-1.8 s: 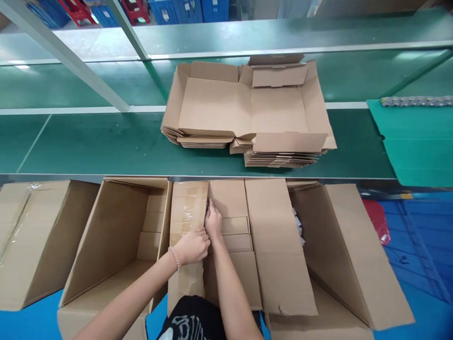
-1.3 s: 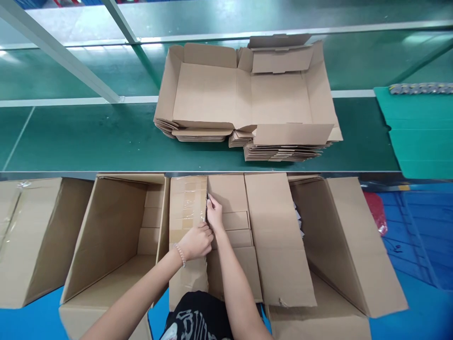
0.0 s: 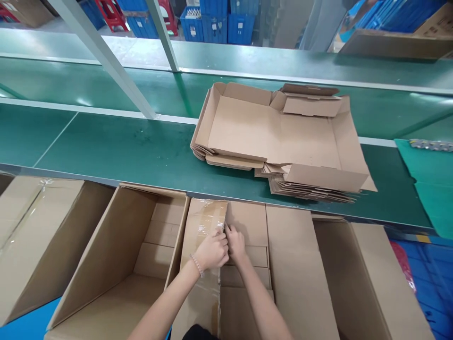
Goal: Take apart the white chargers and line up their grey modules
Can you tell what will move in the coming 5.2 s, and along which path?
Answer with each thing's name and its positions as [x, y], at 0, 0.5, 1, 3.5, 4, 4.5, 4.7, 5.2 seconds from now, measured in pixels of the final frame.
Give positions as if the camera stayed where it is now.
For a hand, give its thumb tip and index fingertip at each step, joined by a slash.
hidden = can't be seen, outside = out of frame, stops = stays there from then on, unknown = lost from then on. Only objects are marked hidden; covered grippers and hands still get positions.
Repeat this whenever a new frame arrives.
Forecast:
large taped carton of flat boxes: [239, 274] [241, 271] [243, 266] [233, 262] [226, 277] [227, 283] [229, 292] outside
small screwdriver: [227, 227] hidden hidden hidden [214, 221] [228, 287] [230, 292] outside
left hand: [229, 254]/[225, 253] [223, 253]/[225, 254] [224, 261]/[215, 241] [201, 282]/[211, 248] [141, 270]/[132, 267] [145, 278]/[131, 268] [140, 318]/[123, 305] outside

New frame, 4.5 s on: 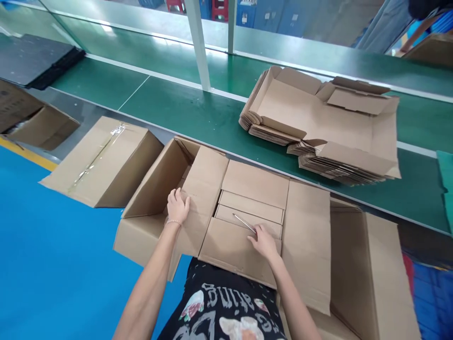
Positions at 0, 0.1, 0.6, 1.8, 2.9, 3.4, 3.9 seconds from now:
large taped carton of flat boxes: [248, 219] [250, 224] [246, 246] hidden [241, 226] [245, 225] [244, 225]
small screwdriver: [246, 225] [248, 227] [230, 282] hidden [211, 271] [249, 278] [273, 249]
empty open cardboard carton: [159, 194] [159, 194] [159, 194] [158, 198] [173, 190] stops
left hand: [189, 199]/[181, 191] [185, 220]/[175, 209] [195, 247]/[195, 240] [183, 224]/[183, 212] [214, 212]/[208, 200] [207, 230]/[198, 219] [208, 227]/[203, 227]
right hand: [252, 236]/[252, 230] [251, 240]/[253, 235] [225, 309]/[240, 302] unknown

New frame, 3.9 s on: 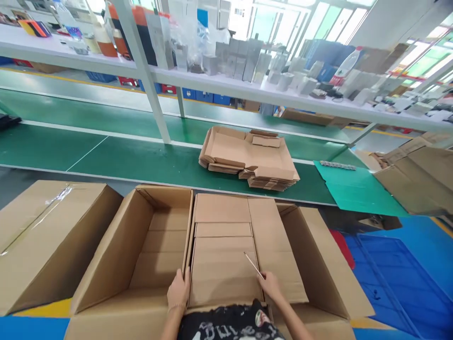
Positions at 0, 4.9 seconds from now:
small screwdriver: [255, 266] [333, 305]
left hand: [190, 272]/[185, 276] [216, 274]/[215, 258]
right hand: [263, 274]/[262, 279] [412, 339]/[359, 318]

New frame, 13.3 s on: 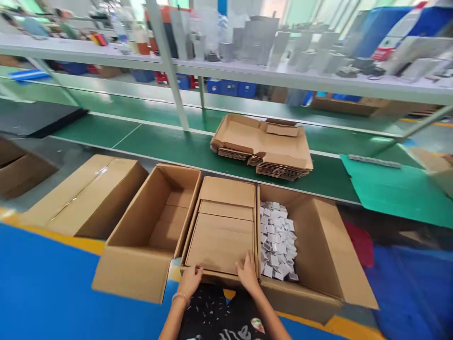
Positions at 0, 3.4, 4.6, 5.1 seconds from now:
flat cardboard box of chargers: [222, 244] outside [384, 195] [383, 194]
left hand: [204, 263]/[202, 260] outside unknown

